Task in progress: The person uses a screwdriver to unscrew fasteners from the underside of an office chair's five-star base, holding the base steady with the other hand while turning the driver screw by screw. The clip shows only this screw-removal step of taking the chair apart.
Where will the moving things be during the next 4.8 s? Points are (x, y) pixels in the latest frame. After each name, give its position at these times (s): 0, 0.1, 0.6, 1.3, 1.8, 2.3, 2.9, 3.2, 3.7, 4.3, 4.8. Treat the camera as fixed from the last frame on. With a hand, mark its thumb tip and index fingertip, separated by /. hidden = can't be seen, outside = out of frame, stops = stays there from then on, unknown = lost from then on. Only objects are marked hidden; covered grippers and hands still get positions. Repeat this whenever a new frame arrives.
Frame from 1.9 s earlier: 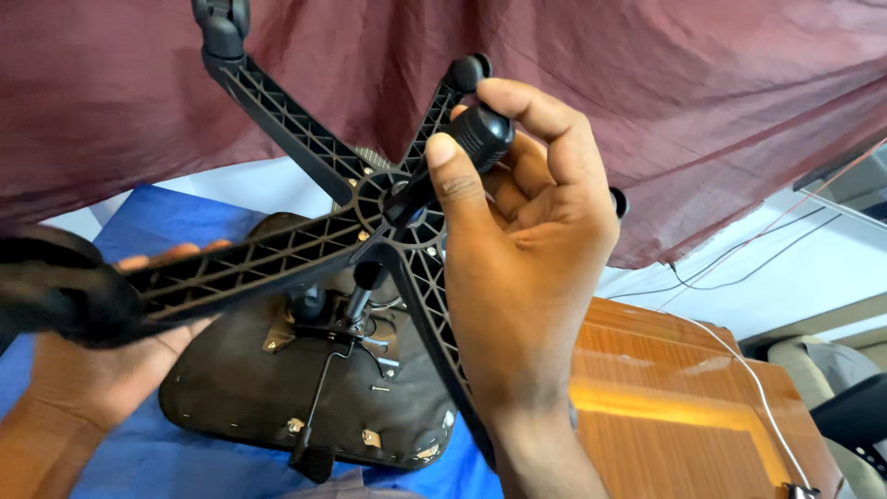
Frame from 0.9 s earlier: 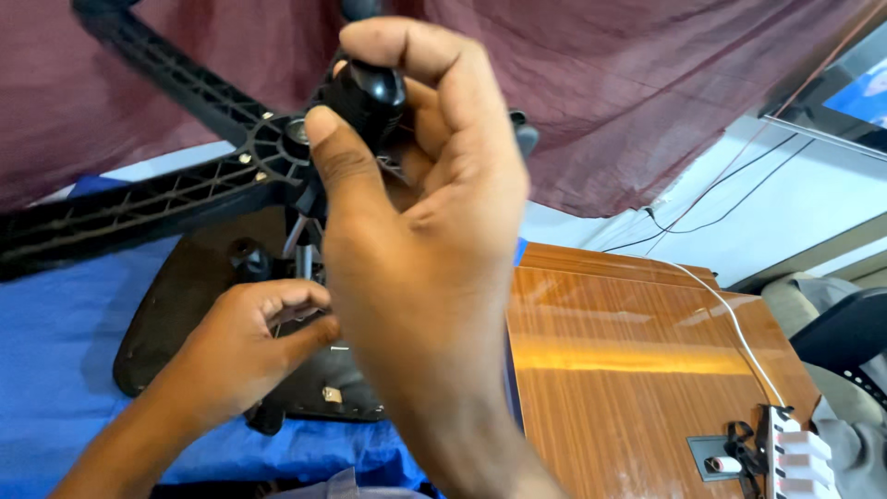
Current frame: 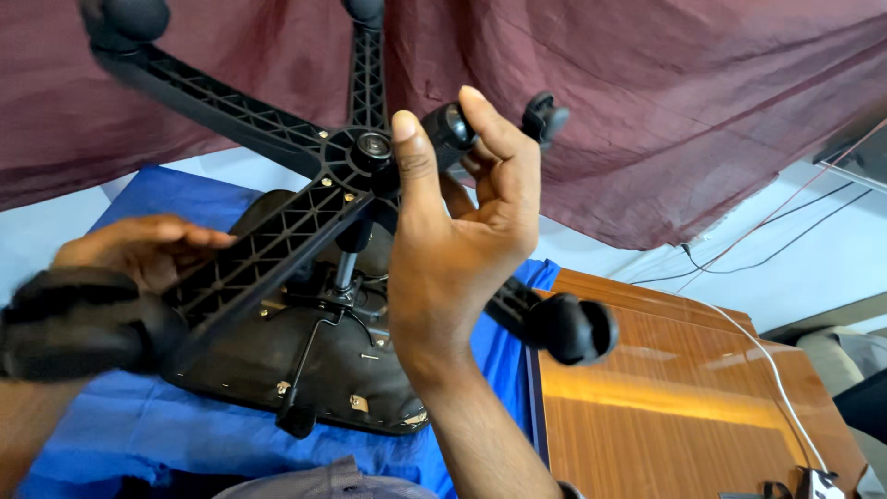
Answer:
black-handled screwdriver: (438, 143) (447, 139) (439, 139) (369, 144) (366, 133) (390, 80) (399, 75) (364, 145) (361, 132) (413, 114) (402, 111)
black five-star chair base with casters: (366, 159) (359, 158) (357, 176) (345, 181) (346, 180) (338, 183) (346, 184) (339, 185) (342, 168) (346, 160) (341, 160)
left hand: (161, 250)/(197, 228) (221, 209)/(240, 210) (349, 230)/(358, 206) (336, 244)/(345, 220) (337, 248)/(344, 222) (340, 243)/(337, 229) (345, 243)/(345, 224) (346, 247)/(351, 226) (355, 241)/(355, 219) (357, 234)/(348, 230) (358, 236)/(357, 234)
right hand: (405, 129)/(455, 109) (410, 126)/(464, 106) (406, 122)/(465, 98) (359, 77)/(385, 52) (381, 69)/(383, 46) (348, 65)/(362, 49) (365, 60)/(381, 61) (389, 59)/(392, 50) (384, 67)/(387, 67) (370, 60)/(400, 67) (354, 96)/(382, 88)

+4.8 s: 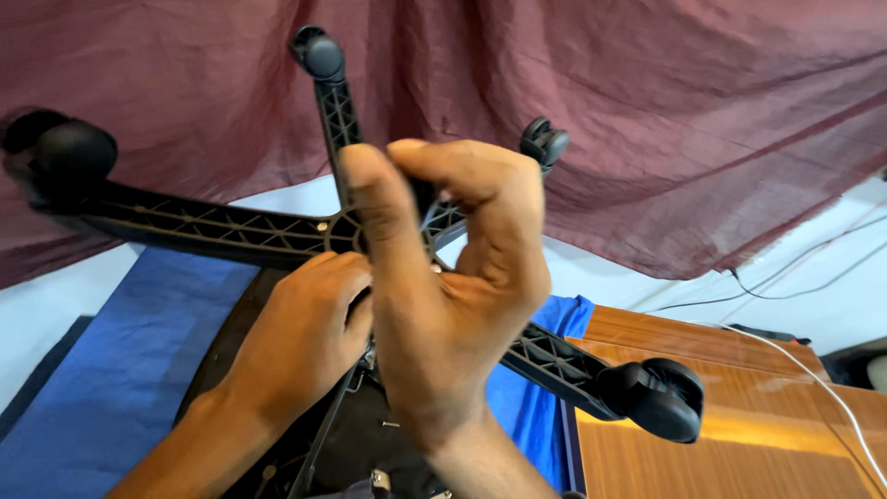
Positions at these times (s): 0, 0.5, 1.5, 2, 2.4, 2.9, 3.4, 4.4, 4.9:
black-handled screwdriver: (420, 198) (435, 198) (413, 180) (435, 200) (432, 190) (438, 188) (433, 190) (401, 225) (394, 231)
black five-star chair base with casters: (360, 236) (382, 237) (376, 244) stops
left hand: (380, 298)/(379, 295) (392, 298)/(389, 287) (392, 303)/(381, 296) (390, 303)/(386, 290) (386, 300)/(391, 283) (387, 301)/(393, 285) (391, 302)/(388, 287) (386, 303)/(390, 278) (391, 300)/(384, 294)
right hand: (370, 189)/(398, 177) (395, 170)/(430, 168) (364, 152)/(417, 145) (393, 164)/(431, 157) (391, 157)/(424, 155) (394, 148)/(436, 146) (392, 156)/(440, 149) (412, 161)/(451, 159) (409, 159)/(445, 148)

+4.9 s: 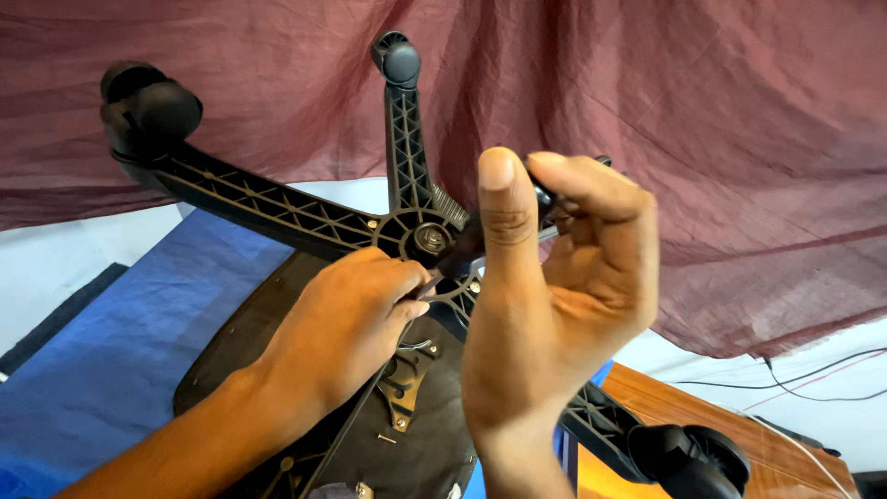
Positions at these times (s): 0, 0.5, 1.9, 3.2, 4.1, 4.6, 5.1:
black-handled screwdriver: (471, 238) (438, 241) (450, 219) (436, 223) (443, 209) (445, 206) (460, 200)
black five-star chair base with casters: (423, 247) (413, 235) (406, 235) (399, 236) stops
left hand: (426, 306)/(420, 299) (418, 296)/(418, 280) (410, 297)/(406, 283) (402, 297)/(401, 276) (404, 301)/(400, 283) stops
right hand: (505, 171)/(542, 168) (464, 165)/(498, 177) (479, 171)/(511, 158) (441, 164)/(484, 139) (461, 165)/(484, 152) (479, 151)/(496, 137) (502, 151)/(502, 148)

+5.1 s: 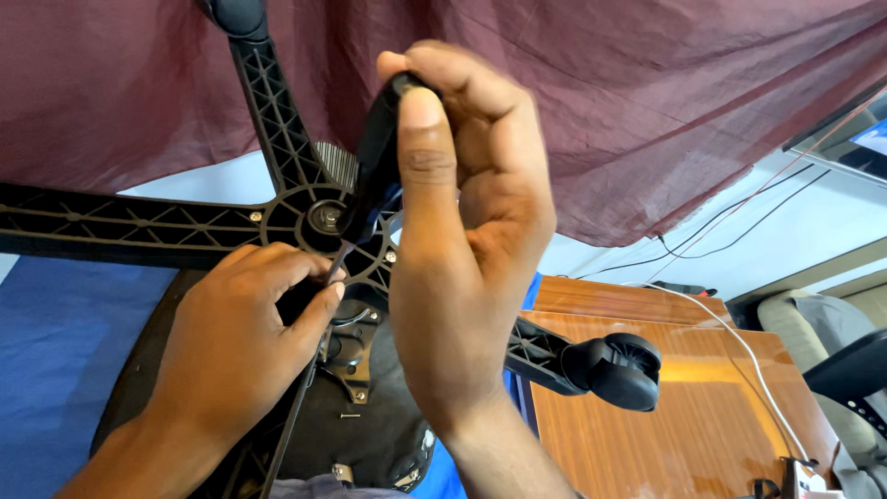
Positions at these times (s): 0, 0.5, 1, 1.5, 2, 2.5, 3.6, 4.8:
black-handled screwdriver: (376, 173) (368, 178) (361, 174) (359, 178) (362, 183) (376, 178) (399, 134) (377, 177)
left hand: (341, 290)/(329, 273) (342, 291)/(327, 281) (344, 289)/(337, 271) (342, 290)/(338, 265) (343, 289)/(338, 270) (346, 289)/(339, 267) (344, 286)/(345, 263) (361, 256)/(384, 239)
right hand: (410, 105)/(409, 102) (400, 123)/(386, 100) (391, 119)/(393, 93) (390, 126)/(387, 122) (383, 119)/(399, 101) (393, 118)/(409, 111) (354, 134)/(390, 123) (405, 139)/(433, 101)

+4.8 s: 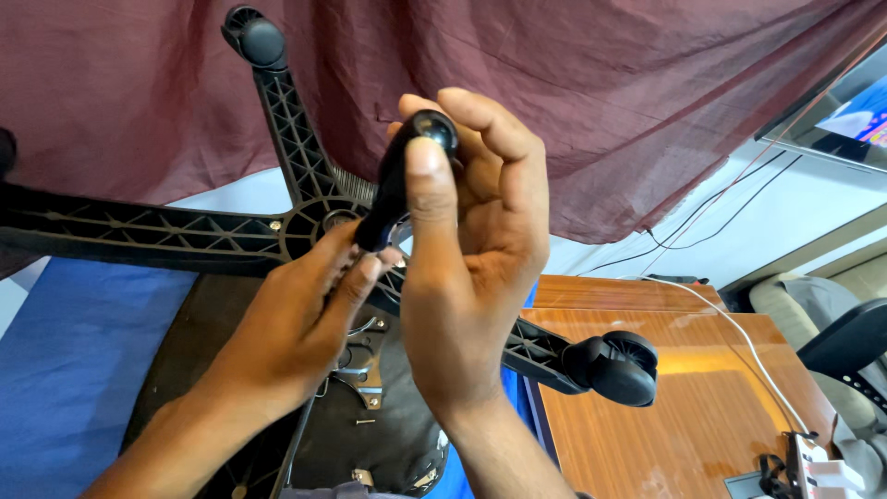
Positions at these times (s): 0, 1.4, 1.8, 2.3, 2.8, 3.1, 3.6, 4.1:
black-handled screwdriver: (394, 187) (384, 204) (395, 206) (392, 194) (396, 204) (407, 184) (416, 189) (415, 190)
left hand: (378, 260)/(395, 243) (336, 290)/(342, 276) (336, 290)/(341, 273) (347, 289)/(339, 275) (359, 287)/(336, 280) (357, 291)/(335, 283) (352, 293)/(332, 285) (356, 293)/(341, 279)
right hand: (426, 153)/(448, 118) (396, 160)/(429, 132) (405, 156)/(433, 136) (393, 151)/(415, 129) (408, 161)/(425, 139) (402, 156)/(419, 135) (431, 152)/(437, 131) (422, 149)/(434, 129)

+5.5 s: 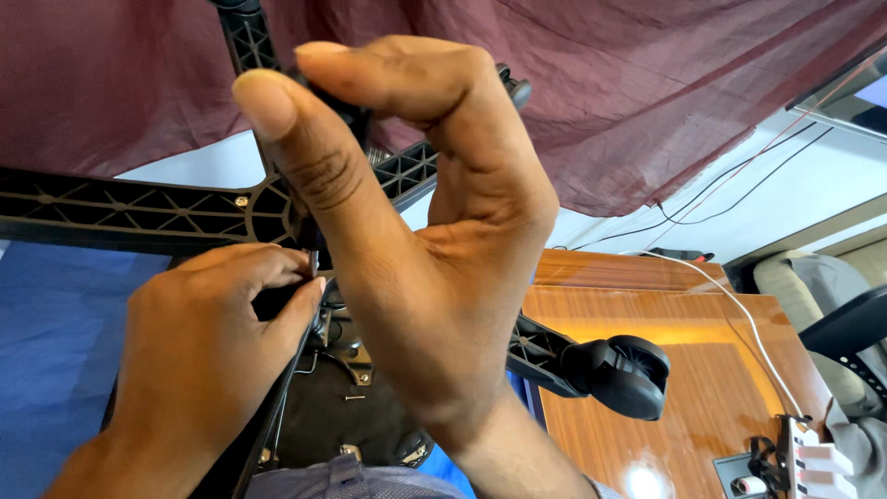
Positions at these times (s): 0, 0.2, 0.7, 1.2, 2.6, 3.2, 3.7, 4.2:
black-handled screwdriver: (308, 208) (318, 173) (339, 174) (330, 166) (355, 197) (341, 201) (340, 201) (362, 128)
right hand: (319, 126)/(334, 102) (328, 116)/(345, 90) (361, 109)/(362, 84) (356, 117)/(354, 90) (365, 119)/(367, 112) (359, 101)/(367, 98) (356, 108)/(373, 90) (303, 113)/(341, 110)

